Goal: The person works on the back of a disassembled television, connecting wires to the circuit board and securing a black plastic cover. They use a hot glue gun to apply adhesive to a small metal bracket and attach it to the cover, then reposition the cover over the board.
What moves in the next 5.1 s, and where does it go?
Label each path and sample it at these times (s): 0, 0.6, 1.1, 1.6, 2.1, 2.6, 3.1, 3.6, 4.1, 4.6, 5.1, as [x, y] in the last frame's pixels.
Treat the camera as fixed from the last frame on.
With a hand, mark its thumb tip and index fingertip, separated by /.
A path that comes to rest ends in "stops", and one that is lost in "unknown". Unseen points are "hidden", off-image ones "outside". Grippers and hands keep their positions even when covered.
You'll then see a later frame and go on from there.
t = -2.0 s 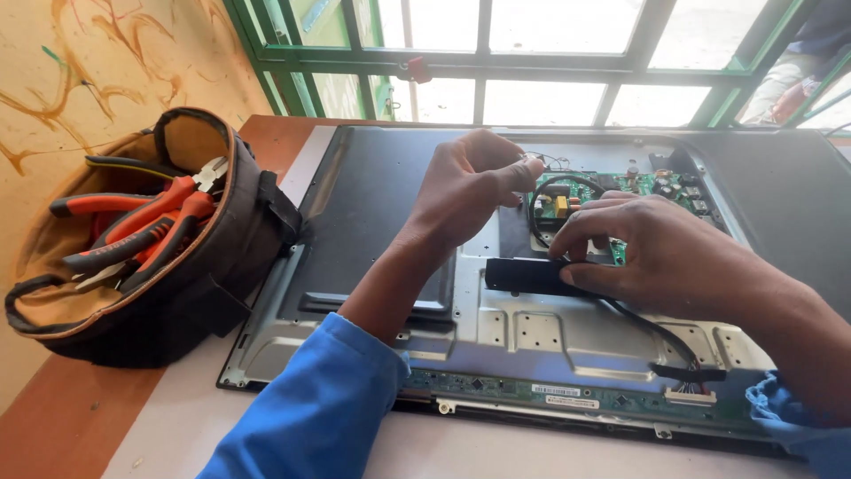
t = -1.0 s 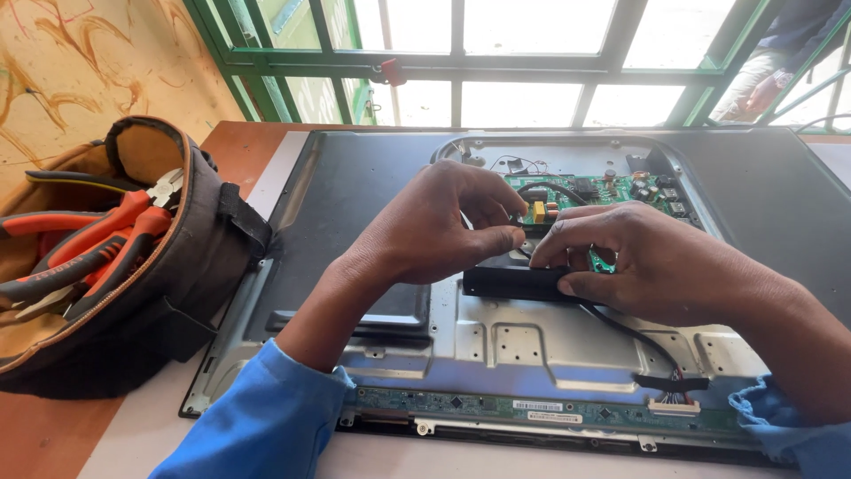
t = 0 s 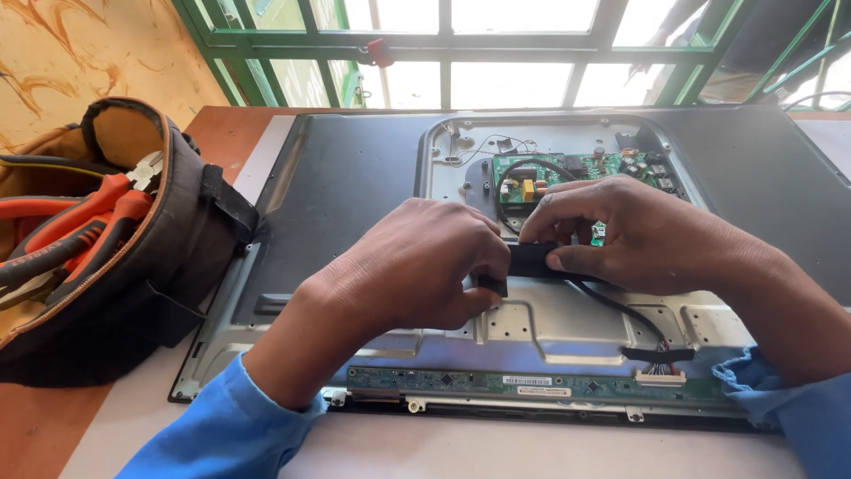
black plastic cover strip: [565, 262] [558, 262] [569, 271] [566, 272] [570, 271] [570, 276] [576, 278] [570, 276] stops
left hand: [484, 296]/[479, 289] [490, 271]/[477, 286] [506, 288]/[488, 258] [504, 288]/[486, 266] [497, 286]/[488, 264] [456, 279]/[494, 262] [478, 271]/[486, 263] [473, 274]/[487, 265] [471, 276]/[481, 266] [467, 275]/[475, 267] [468, 274]/[466, 272]
right hand: [548, 265]/[526, 257] [548, 265]/[525, 251] [556, 265]/[527, 248] [559, 270]/[527, 254] [557, 267]/[527, 248] [558, 272]/[526, 256] [562, 277]/[529, 251] [647, 269]/[632, 273] [642, 274]/[627, 271] [647, 271]/[622, 266] [643, 273]/[635, 270]

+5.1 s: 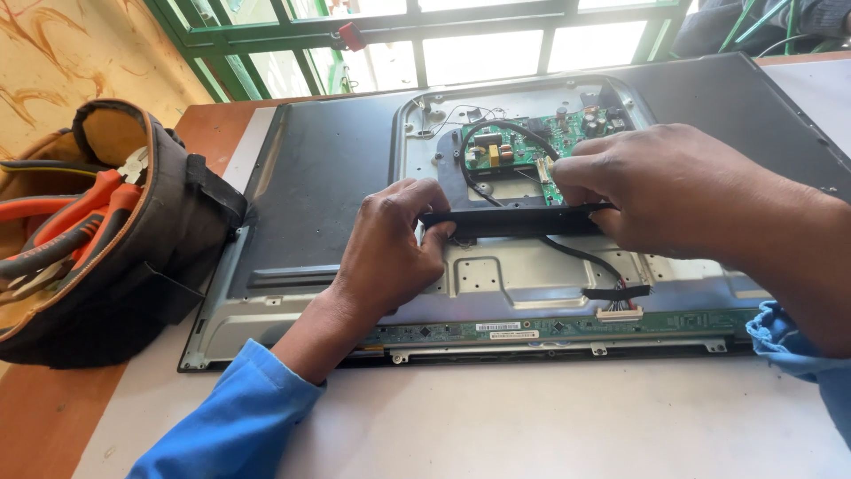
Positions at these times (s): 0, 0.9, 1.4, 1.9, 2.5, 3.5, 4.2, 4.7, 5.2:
left hand: [441, 227]/[438, 224] [439, 245]/[458, 221] [466, 241]/[456, 225] [467, 243]/[455, 228] [461, 236]/[452, 228] [428, 230]/[459, 217] [464, 187]/[463, 198] [469, 218]/[487, 198] [452, 233]/[484, 197]
right hand: [603, 212]/[595, 210] [612, 218]/[603, 212] [659, 208]/[620, 198] [669, 206]/[646, 191] [665, 205]/[633, 190] [661, 205]/[632, 190] [648, 215]/[628, 191] [628, 216]/[605, 178] [622, 224]/[602, 202]

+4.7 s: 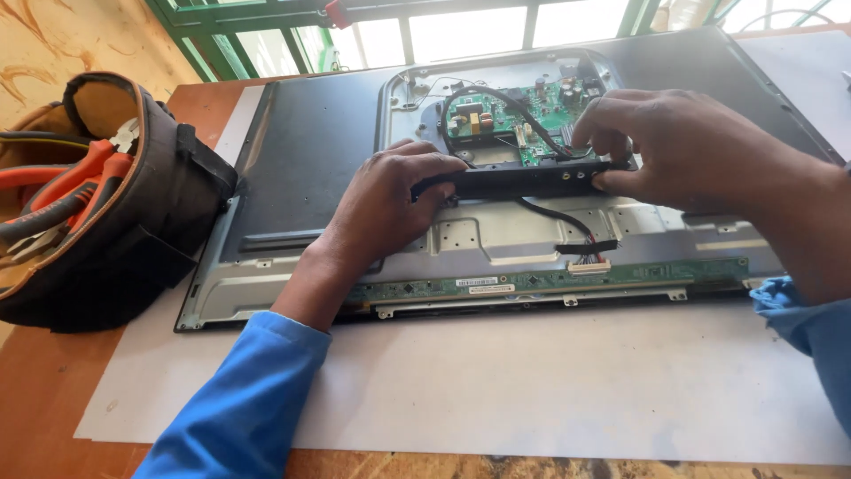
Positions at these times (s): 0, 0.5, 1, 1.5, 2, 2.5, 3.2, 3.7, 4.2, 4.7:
left hand: [449, 188]/[466, 168] [432, 201]/[463, 167] [452, 185]/[464, 166] [440, 184]/[466, 162] [426, 164]/[445, 132] [392, 140]/[439, 131] [537, 129]/[522, 101] [551, 135]/[560, 141] [455, 126]/[498, 94] [424, 193]/[438, 176]
right hand: [600, 185]/[579, 150] [594, 193]/[574, 172] [570, 185]/[566, 166] [584, 188]/[570, 168] [572, 190]/[563, 158] [578, 182]/[564, 166] [534, 156]/[530, 131] [565, 151]/[550, 167] [736, 30]/[731, 97] [613, 174]/[607, 155]

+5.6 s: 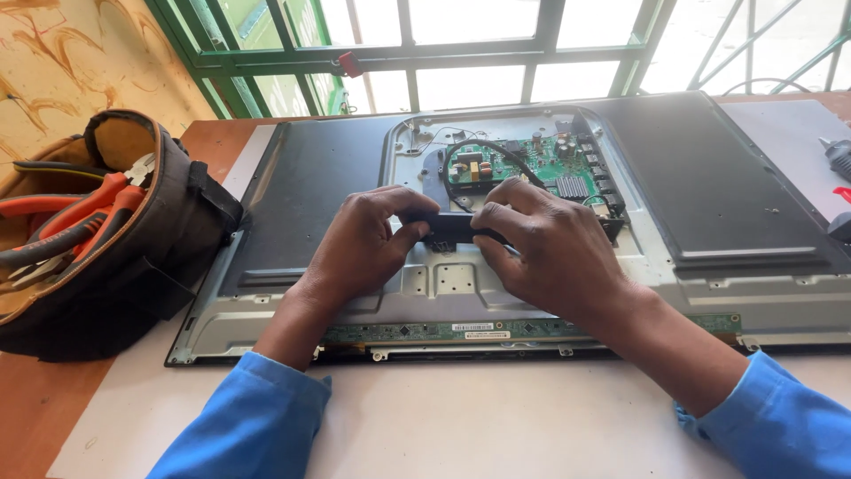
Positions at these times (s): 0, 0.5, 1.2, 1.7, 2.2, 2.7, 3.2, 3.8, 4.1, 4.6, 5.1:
black plastic cover strip: [505, 228] [512, 226] [514, 226] [518, 225] [505, 227] [532, 165] [530, 177] [529, 186] stops
left hand: [422, 230]/[439, 213] [421, 218]/[435, 203] [423, 216]/[435, 201] [426, 216]/[441, 201] [419, 227]/[428, 211] [420, 208]/[412, 184] [466, 241]/[435, 255] [440, 240]/[423, 243] [435, 258]/[425, 253] [432, 250]/[425, 247] [239, 152]/[238, 134]
right hand: [479, 237]/[478, 228] [434, 249]/[463, 245] [433, 229]/[449, 227] [432, 242]/[446, 232] [497, 219]/[492, 217] [519, 163]/[511, 149] [485, 182]/[490, 173] [445, 269]/[445, 238] [444, 262]/[448, 220] [447, 268]/[452, 220] [266, 165]/[276, 170]

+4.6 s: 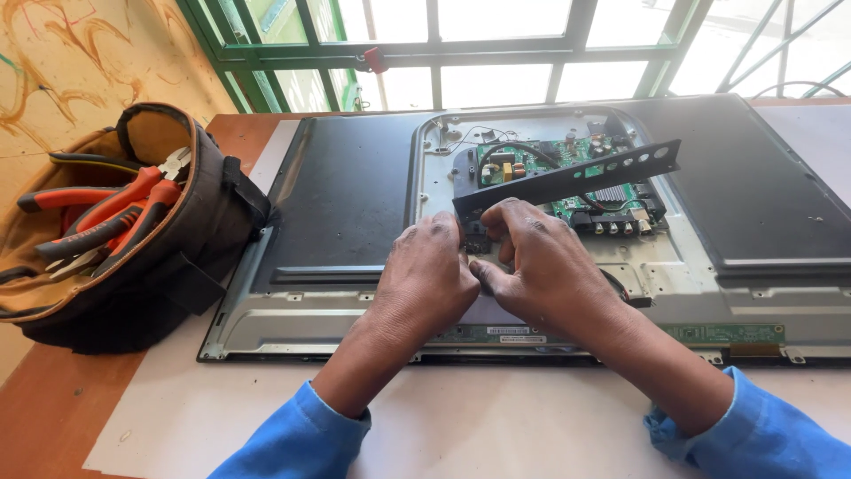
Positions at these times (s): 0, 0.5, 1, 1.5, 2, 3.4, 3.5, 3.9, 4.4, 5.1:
screwdriver with black shaft: hidden hidden hidden hidden hidden hidden [122, 241] [95, 180] [250, 103] [589, 269]
bunch of orange-handled pliers: [114, 209] [114, 209] [138, 207] [108, 184] [99, 190] [111, 180] [110, 185] [106, 226] [99, 220] [99, 220]
left hand: [466, 250]/[457, 247] [276, 146]/[275, 128] [156, 253]/[155, 198] [128, 200]/[134, 176] [107, 190]/[131, 173] [124, 198]/[122, 164] [129, 190]/[115, 155] [124, 155]/[139, 117] [207, 123]/[230, 112] [478, 254]/[489, 245]
right hand: [481, 269]/[485, 220] [304, 161]/[312, 165] [165, 209]/[169, 200] [158, 263]/[157, 246] [163, 279]/[142, 260] [149, 247]/[134, 230] [140, 259]/[128, 246] [89, 254]/[97, 238] [243, 128]/[247, 120] [627, 288]/[586, 268]

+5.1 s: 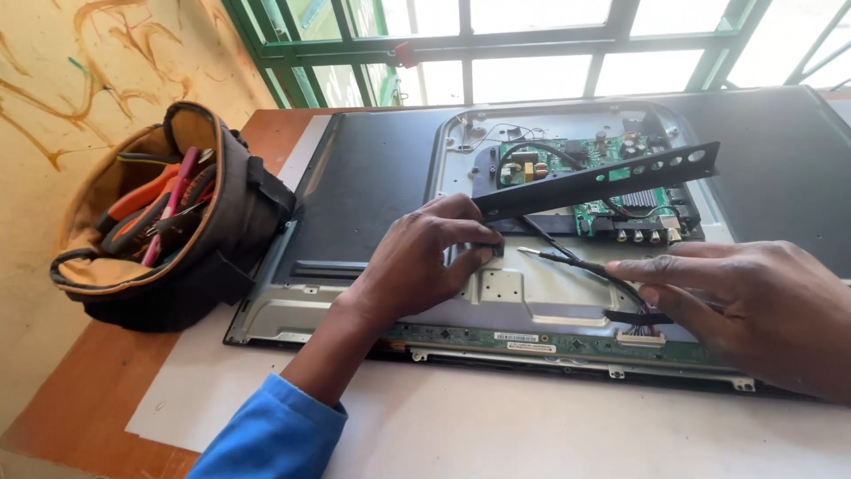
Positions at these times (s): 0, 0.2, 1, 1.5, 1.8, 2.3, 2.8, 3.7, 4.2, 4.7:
black plastic cover strip: [594, 184] [594, 184] [594, 184] [594, 184] [594, 184] [594, 184] [594, 184] [587, 182] [576, 178] [578, 198]
small dark metal bracket: [492, 247] [492, 247] [497, 248] [484, 245] [470, 231] [438, 195] [421, 196] [394, 197] stops
screwdriver with black shaft: [609, 273] [592, 272] [591, 271] [577, 272] [589, 270] [588, 237] [569, 232] [595, 206] hidden hidden
left hand: [489, 251]/[502, 243] [490, 250]/[501, 245] [481, 249]/[514, 244] [493, 254]/[493, 242] [465, 234]/[476, 225] [433, 193]/[444, 185] [404, 193]/[422, 183] [501, 200]/[519, 153] [494, 187]/[520, 165] [496, 200]/[517, 185]
right hand: [649, 295]/[606, 272] [631, 298]/[587, 268] [623, 294]/[591, 273] [602, 297]/[573, 274] [620, 289]/[587, 270] [597, 277]/[600, 243] [579, 264]/[588, 247] [591, 236]/[611, 230] unknown

